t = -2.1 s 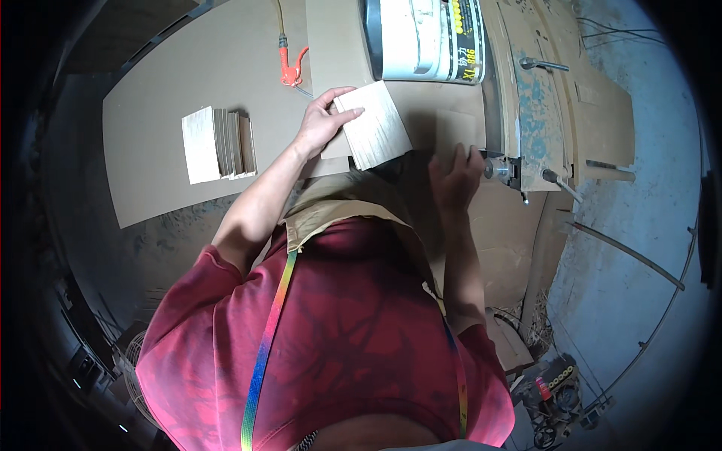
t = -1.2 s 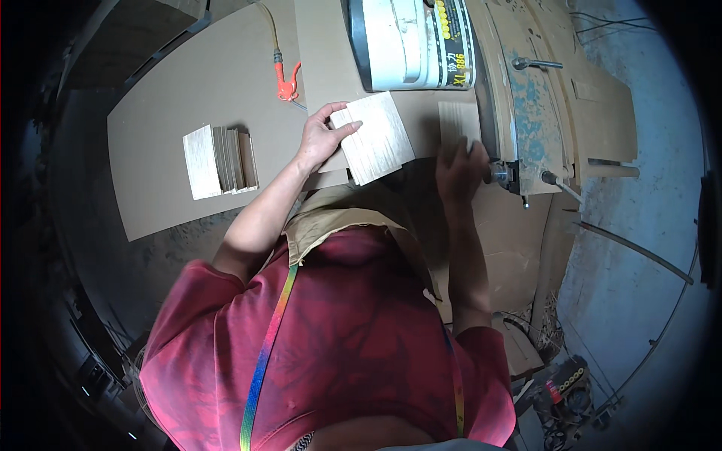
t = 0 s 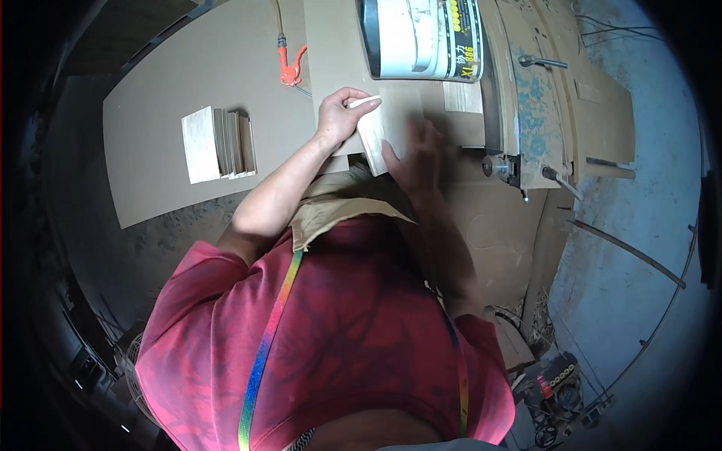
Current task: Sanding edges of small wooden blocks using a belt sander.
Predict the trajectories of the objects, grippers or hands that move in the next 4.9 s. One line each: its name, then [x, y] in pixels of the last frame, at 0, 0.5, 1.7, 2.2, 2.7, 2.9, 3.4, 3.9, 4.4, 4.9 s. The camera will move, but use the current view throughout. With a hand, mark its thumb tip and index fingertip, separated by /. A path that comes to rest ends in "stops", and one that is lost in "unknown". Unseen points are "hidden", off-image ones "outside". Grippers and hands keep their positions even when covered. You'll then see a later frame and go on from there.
stack of thin wooden boards: [379, 133] [383, 125] [388, 124] [388, 127] [387, 127] [388, 128] [384, 128] [390, 123] [390, 130] [409, 126]
thin wooden board: hidden hidden hidden hidden [458, 127] [462, 103] hidden hidden hidden hidden
left hand: [371, 105]/[367, 94] [369, 110]/[365, 100] [369, 108]/[367, 98] [359, 99]/[371, 95] [363, 116]/[368, 96] [367, 111]/[366, 95] [366, 108]/[364, 102] [366, 108]/[363, 107] [360, 108]/[358, 105] [380, 108]/[377, 107]
right hand: [391, 146]/[411, 126] [445, 113]/[461, 97] [380, 139]/[395, 118] [388, 149]/[400, 130] [443, 146]/[454, 136] [448, 107]/[459, 97] [425, 141]/[442, 128] [393, 139]/[405, 116] [442, 100]/[453, 89] [409, 149]/[424, 130]

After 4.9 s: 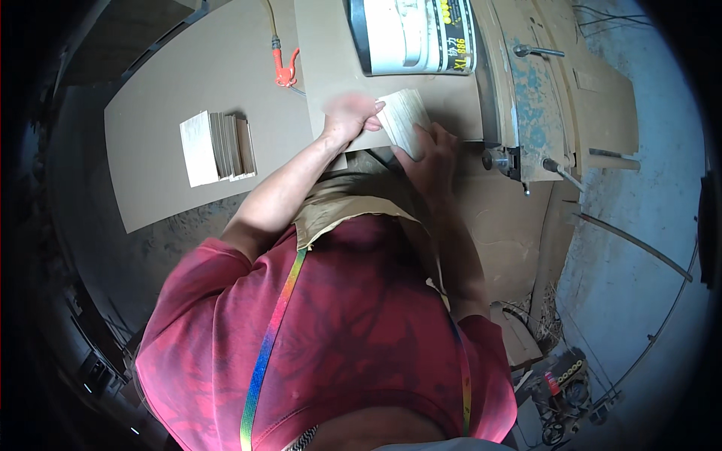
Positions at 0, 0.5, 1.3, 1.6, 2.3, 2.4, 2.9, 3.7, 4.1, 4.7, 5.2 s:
thick stack of wooden boards: [204, 148] [204, 148] [204, 148] [204, 148] [214, 148] [213, 151] [209, 148] [359, 110] [358, 110] [362, 118] [362, 118]
left hand: [375, 105]/[373, 104] [362, 108]/[362, 110] [338, 131]/[339, 127] [181, 169]/[177, 170] [204, 146]/[227, 147] [203, 146]/[224, 144] [199, 146]/[213, 144] [341, 100]/[343, 82] [340, 94]/[337, 82] [303, 212]/[300, 216] [325, 219]/[322, 217]
right hand: [405, 145]/[420, 125] [433, 99]/[444, 86] [462, 96]/[467, 93] [365, 123]/[357, 112] [214, 162]/[235, 151] [211, 163]/[231, 151] [212, 162]/[228, 153] [391, 124]/[389, 114] [403, 157]/[392, 155] [351, 233]/[348, 240] [431, 240]/[436, 241]

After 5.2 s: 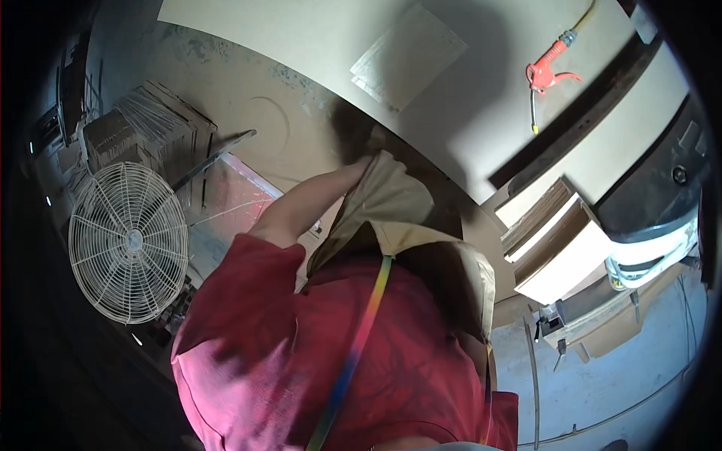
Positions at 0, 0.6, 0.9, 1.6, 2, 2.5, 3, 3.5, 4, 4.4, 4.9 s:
thick stack of wooden boards: [555, 247] [555, 247] [555, 247] [555, 247] [555, 247] [555, 247] [559, 226] [548, 215] [555, 236] [573, 234] [560, 221]
left hand: [385, 169]/[382, 162] [405, 170]/[403, 160] [402, 166]/[401, 156] [406, 157]/[407, 145] [402, 162]/[399, 153] [386, 170]/[375, 160] [572, 214]/[557, 197] [557, 203]/[544, 188] [558, 230]/[545, 214] [557, 229]/[549, 201] [570, 191]/[554, 182]
right hand: [462, 302]/[460, 298] [444, 267]/[446, 265] [447, 283]/[447, 275] [444, 279]/[442, 273] [443, 279]/[440, 274] [502, 299]/[499, 293] [565, 237]/[564, 212] [544, 227]/[545, 204] [560, 251]/[558, 225] [540, 256]/[573, 262] [547, 302]/[565, 305]

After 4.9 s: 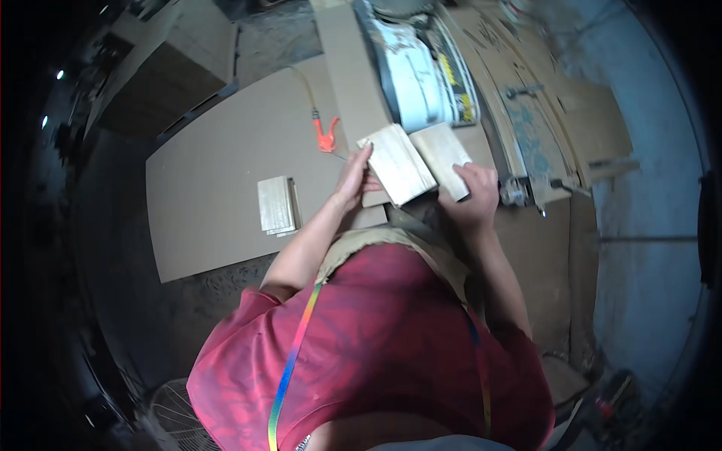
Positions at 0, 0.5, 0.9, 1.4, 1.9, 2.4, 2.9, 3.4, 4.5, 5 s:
thin wooden board: [443, 158] [474, 148] [467, 132] hidden hidden hidden hidden hidden hidden hidden
thin wooden board: hidden hidden hidden hidden hidden [448, 152] [470, 137] hidden hidden hidden
left hand: [371, 152]/[382, 161] [367, 150]/[366, 145] [376, 150]/[373, 141] [377, 166]/[374, 144] [386, 156]/[382, 144] [378, 158]/[376, 145] [384, 153]/[378, 147] [377, 152]/[377, 146] [384, 157]/[383, 149] [385, 164]/[383, 149]
right hand: [446, 189]/[454, 171] [463, 168]/[474, 153] [402, 179]/[410, 152] [464, 179]/[472, 168] [400, 178]/[409, 156] [433, 183]/[445, 160] [441, 154]/[451, 136] [457, 189]/[475, 166] [454, 144]/[468, 129] [463, 188]/[477, 170]

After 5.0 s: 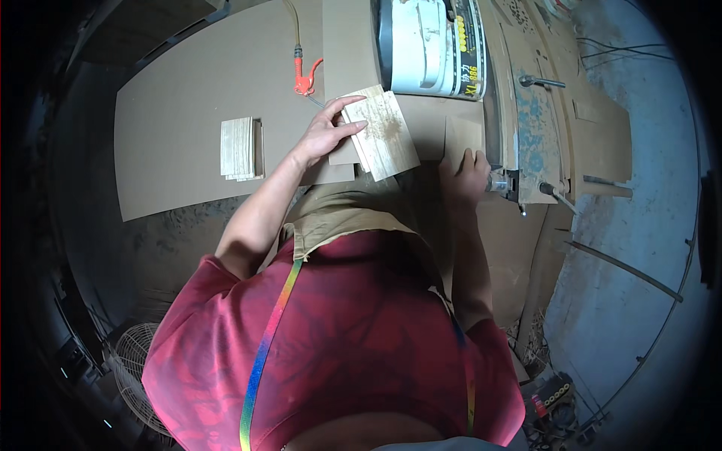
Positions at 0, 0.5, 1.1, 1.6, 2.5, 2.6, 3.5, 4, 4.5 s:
thin wooden board: [464, 142] [467, 122] hidden hidden hidden hidden hidden hidden hidden
thin wooden board: hidden hidden hidden hidden hidden hidden hidden [444, 135] [466, 111]
left hand: [363, 122]/[364, 104] [371, 119]/[367, 100] [368, 109]/[365, 96] [363, 122]/[361, 105] [375, 126]/[367, 105] [376, 121]/[367, 101] [367, 130]/[363, 103] [370, 122]/[354, 92] [373, 126]/[363, 101]
right hand: [445, 162]/[466, 147] [450, 131]/[464, 121] [371, 149]/[391, 124] [450, 143]/[465, 133] [446, 137]/[462, 125] [446, 114]/[462, 105] [447, 130]/[464, 116] [425, 164]/[449, 142] [397, 143]/[414, 122]

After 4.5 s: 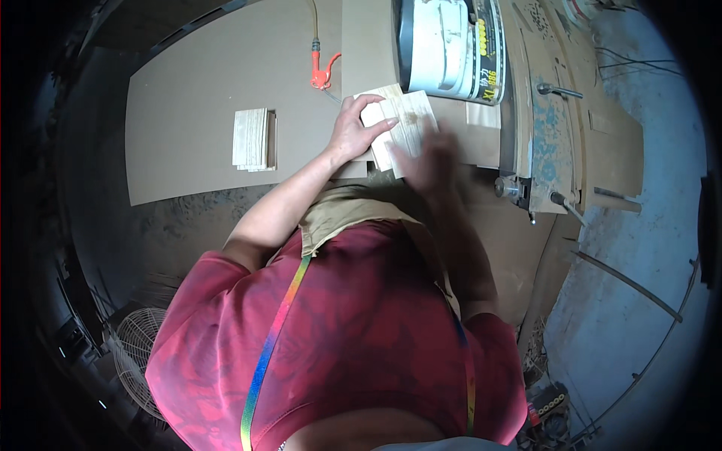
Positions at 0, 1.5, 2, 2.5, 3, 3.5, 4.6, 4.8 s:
thick stack of wooden boards: [398, 129] [373, 127] [360, 124] [373, 124] [377, 125] stops
thin wooden board: hidden [455, 134] [481, 125] hidden hidden hidden hidden hidden
thin wooden board: hidden [423, 126] [423, 126] [436, 127] [478, 150] [484, 116] hidden hidden
left hand: [388, 125]/[380, 99] [357, 121]/[347, 93] [350, 119]/[335, 97] [367, 118]/[345, 87] [369, 112]/[352, 92] [364, 119]/[356, 89] [365, 122]/[359, 87] [368, 124]/[362, 95]
right hand: [412, 142]/[430, 123] [441, 153]/[457, 139] [465, 127]/[482, 119] [422, 152]/[448, 129] [457, 170]/[478, 158] [437, 125]/[459, 109] [460, 152]/[479, 141] [466, 123]/[481, 113]

